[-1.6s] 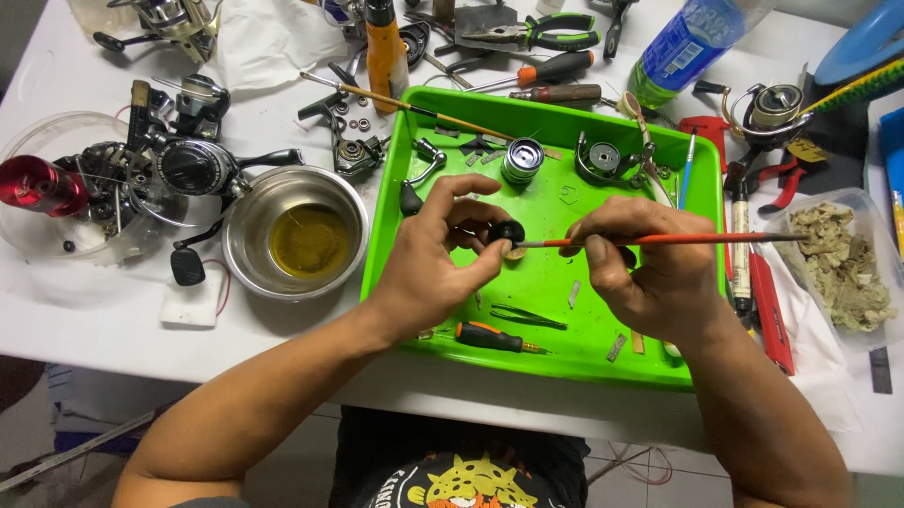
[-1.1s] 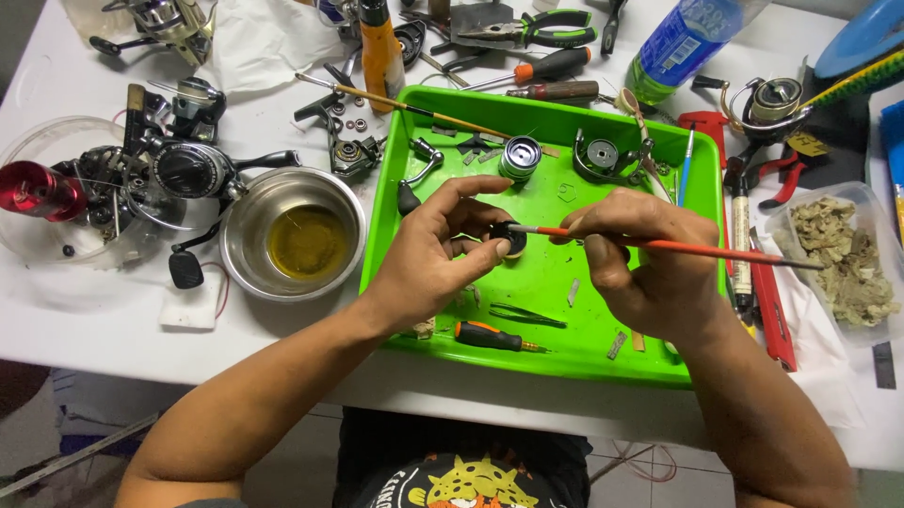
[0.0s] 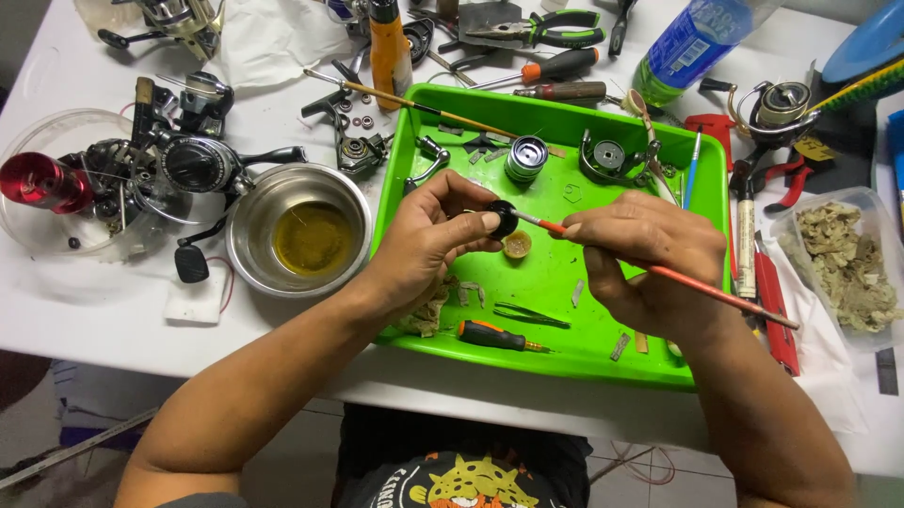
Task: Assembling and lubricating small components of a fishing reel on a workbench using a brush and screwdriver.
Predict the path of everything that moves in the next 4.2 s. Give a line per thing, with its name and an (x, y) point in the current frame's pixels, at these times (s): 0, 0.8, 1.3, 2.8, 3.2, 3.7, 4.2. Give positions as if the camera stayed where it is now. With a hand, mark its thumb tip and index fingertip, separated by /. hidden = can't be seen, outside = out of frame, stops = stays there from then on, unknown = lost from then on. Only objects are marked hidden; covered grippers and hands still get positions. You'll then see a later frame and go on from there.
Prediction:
black round reel part: (500, 219) (504, 218) (510, 222) (467, 176) (466, 176) (451, 161) (445, 163)
red-handled paintbrush: (653, 270) (656, 280) (727, 258) (578, 278) (577, 281) stops
left hand: (495, 221)/(485, 203) (496, 221)/(492, 203) (500, 228)/(504, 204) (461, 182)/(454, 141) (462, 181)/(460, 149) (445, 166)/(442, 141) (440, 161)/(437, 135)
right hand: (589, 238)/(573, 237) (580, 253)/(564, 256) (640, 229)/(613, 236) (575, 295)/(578, 273) (567, 300)/(581, 275) (522, 211)/(520, 186) (480, 189)/(478, 164)

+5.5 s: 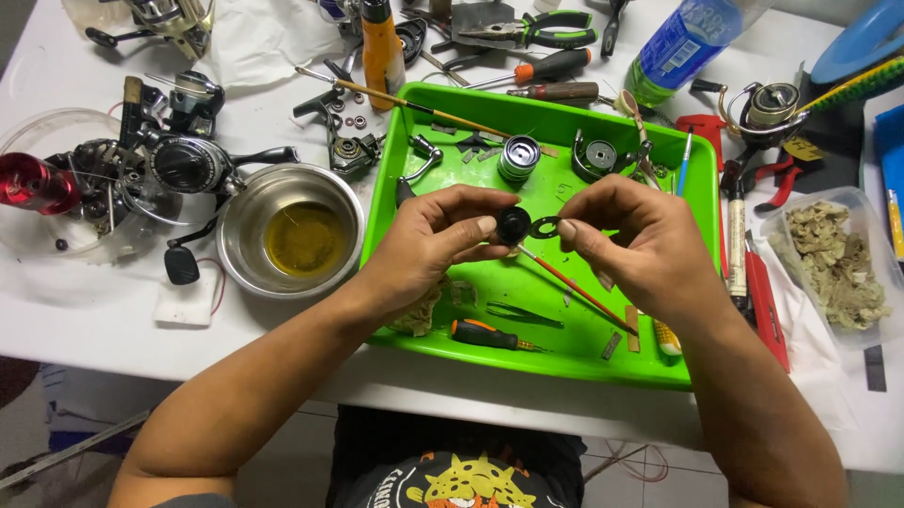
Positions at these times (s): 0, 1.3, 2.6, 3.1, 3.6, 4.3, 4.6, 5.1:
black round reel part: (511, 224) (514, 236) (515, 248) (516, 241) (519, 243) stops
flat metal ring washer: (547, 227) (518, 238) (517, 247) (520, 240) (521, 243) stops
left hand: (494, 223)/(512, 196) (502, 237)/(508, 209) (503, 248)/(507, 230) (508, 249)/(510, 226) (514, 258)/(509, 227) (517, 262)/(515, 221) (517, 265)/(514, 229) (518, 266)/(513, 238)
right hand: (569, 230)/(562, 216) (531, 241)/(533, 241) (533, 253)/(530, 260) (536, 236)/(544, 239) (529, 255)/(534, 240) (530, 250)/(526, 239) stops

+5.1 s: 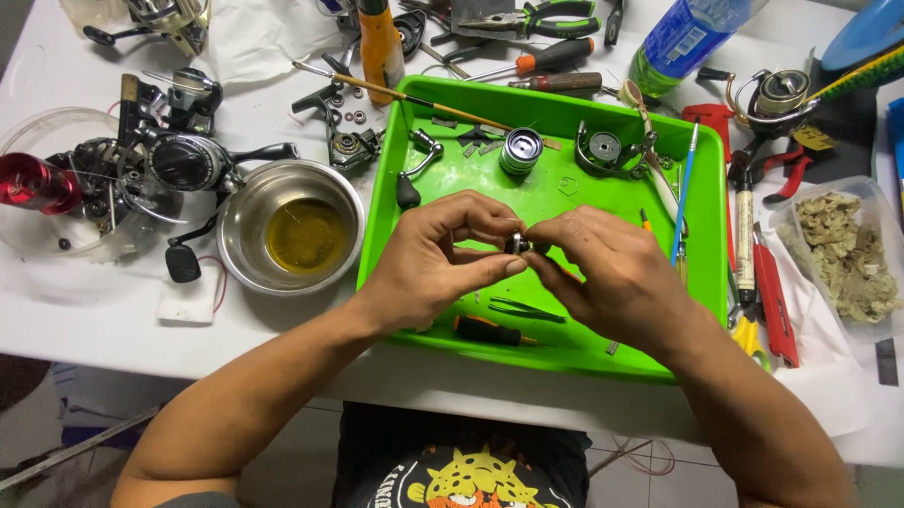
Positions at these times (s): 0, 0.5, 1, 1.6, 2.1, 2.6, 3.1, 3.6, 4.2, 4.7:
black round reel part: (517, 244) (520, 245) (519, 242) (504, 214) (484, 184) (488, 200) (492, 216) (508, 233) (512, 251) (513, 255)
flat metal ring washer: (518, 244) (521, 245) (520, 242) (506, 214) (485, 184) (488, 200) (492, 216) (508, 233) (512, 251) (513, 255)
left hand: (519, 261)/(513, 233) (516, 262)/(519, 231) (516, 261)/(517, 229) (496, 217)/(500, 186) (469, 187)/(477, 163) (477, 196)/(489, 178) (485, 210)/(500, 192) (501, 233)/(509, 215) (507, 247)/(510, 237) (507, 249)/(504, 240)
right hand: (530, 249)/(520, 236) (532, 247)/(527, 240) (533, 248)/(526, 241) (641, 175)/(642, 234) (669, 193)/(669, 179) (721, 155)/(722, 190) (736, 148)/(704, 185) (526, 253)/(528, 243) (525, 256)/(530, 255) (531, 254)/(526, 264)

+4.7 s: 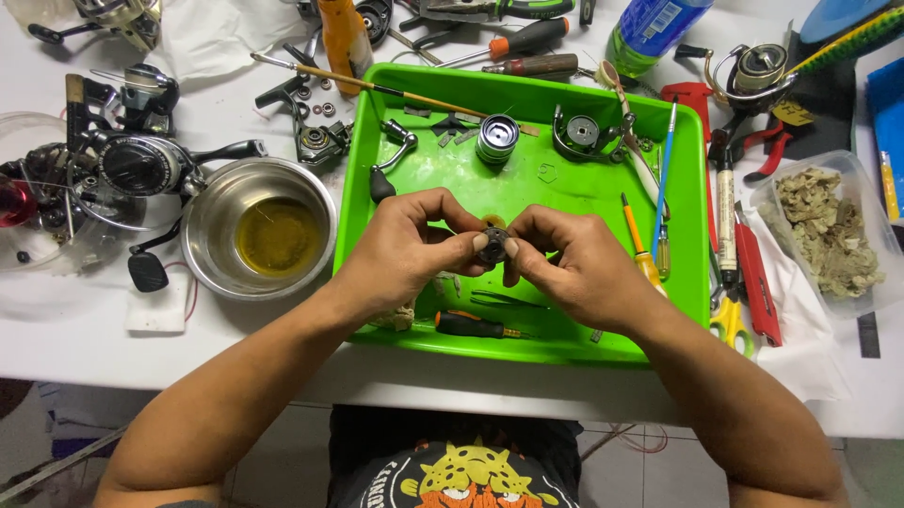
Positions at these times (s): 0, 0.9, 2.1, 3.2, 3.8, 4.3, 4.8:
black round reel part: (492, 247) (492, 257) (493, 231) (454, 184) (454, 188) (456, 186) (463, 191)
flat metal ring washer: (492, 247) hidden (494, 231) (454, 184) (454, 188) (456, 186) (463, 191)
left hand: (484, 242)/(482, 232) (484, 253)/(481, 245) (482, 233)/(491, 204) (434, 193)/(445, 160) (432, 186)/(451, 165) (437, 183)/(452, 164) (447, 188)/(460, 169)
right hand: (509, 245)/(505, 256) (504, 263)/(505, 267) (566, 201)/(560, 220) (620, 243)/(621, 228) (609, 227)/(612, 206) (626, 255)/(629, 245) (644, 245)/(681, 245)

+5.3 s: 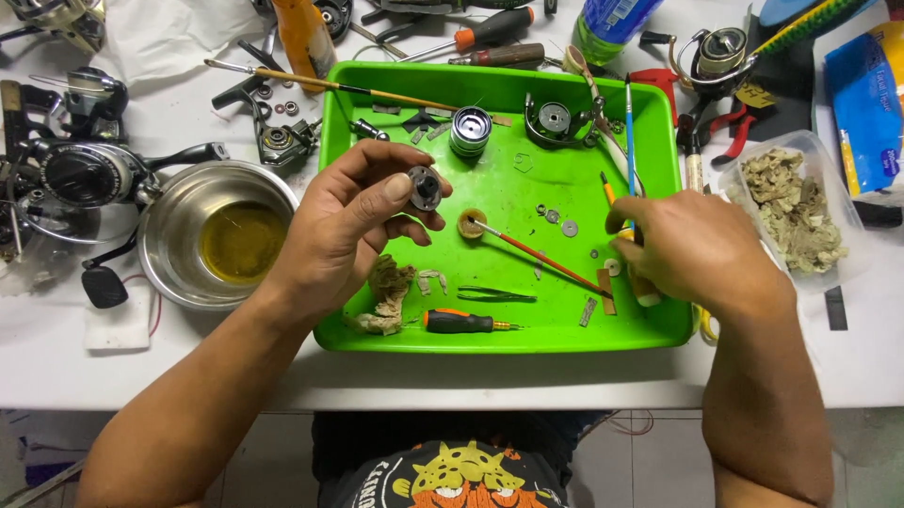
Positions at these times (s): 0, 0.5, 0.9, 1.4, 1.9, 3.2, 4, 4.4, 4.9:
black round reel part: (424, 188) (424, 189) (420, 189) (423, 190) (420, 190) (417, 189) (413, 186) (397, 176) (399, 175)
red-handled paintbrush: (540, 258) (540, 258) (540, 258) (540, 258) (540, 258) (540, 258) (546, 242) (551, 227) (529, 276)
flat metal ring washer: (424, 188) (424, 189) (420, 189) (423, 190) (420, 190) (417, 189) (413, 186) (397, 176) (399, 175)
small cream washer: (612, 267) (613, 260) (580, 229) (572, 230) stops
yellow-handled screwdriver: (631, 251) (631, 251) (631, 251) (629, 248) (655, 234) (619, 259) stops
blue-handled paintbrush: (630, 145) (630, 145) (630, 145) (630, 145) (630, 145) (667, 100) (648, 141) stops
left hand: (403, 187)/(419, 164) (403, 188)/(419, 164) (398, 187)/(415, 164) (402, 189)/(418, 164) (398, 191)/(417, 163) (396, 189)/(412, 163) (390, 186)/(408, 156) (372, 177)/(390, 147) (377, 176)/(394, 145)
right hand: (622, 248)/(623, 226) (617, 262)/(632, 251) (590, 228)/(598, 219) (631, 249)/(664, 249) (639, 237)/(669, 245) (654, 132)/(675, 123) (548, 246)/(565, 240) (563, 236)/(581, 228) (532, 287)/(550, 279)

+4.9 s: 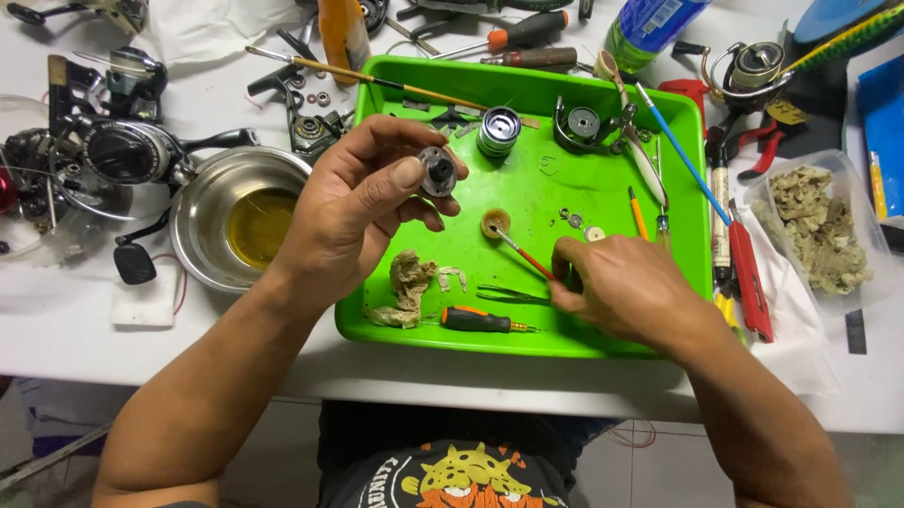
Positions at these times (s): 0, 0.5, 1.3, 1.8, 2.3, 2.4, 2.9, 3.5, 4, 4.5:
black round reel part: (436, 171) (438, 175) (439, 174) (451, 185) (451, 185) (452, 184) (445, 184) (440, 183) (438, 182) (437, 176)
flat metal ring washer: (436, 171) (438, 175) (439, 174) (451, 185) (451, 185) (452, 184) (445, 184) (440, 183) (438, 182) (437, 176)
black reel rotor: (582, 124) (582, 124) (582, 124) (582, 124) (582, 124) (582, 124) (574, 125) (561, 145) (574, 160) (573, 127)
left hand: (416, 171)/(432, 141) (416, 174)/(433, 147) (418, 174)/(432, 147) (433, 187)/(448, 160) (432, 187)/(447, 159) (432, 185)/(447, 158) (426, 185)/(442, 160) (420, 185)/(437, 158) (418, 184)/(435, 156) (415, 181)/(434, 149)
right hand: (551, 291)/(569, 284) (651, 233)/(666, 220) (672, 231)/(688, 233) (650, 222)/(666, 216) (663, 228)/(675, 220) (654, 225)/(671, 210) (577, 161)/(596, 140) (569, 184)/(590, 184) (585, 202)/(594, 192) (587, 149)/(603, 122)

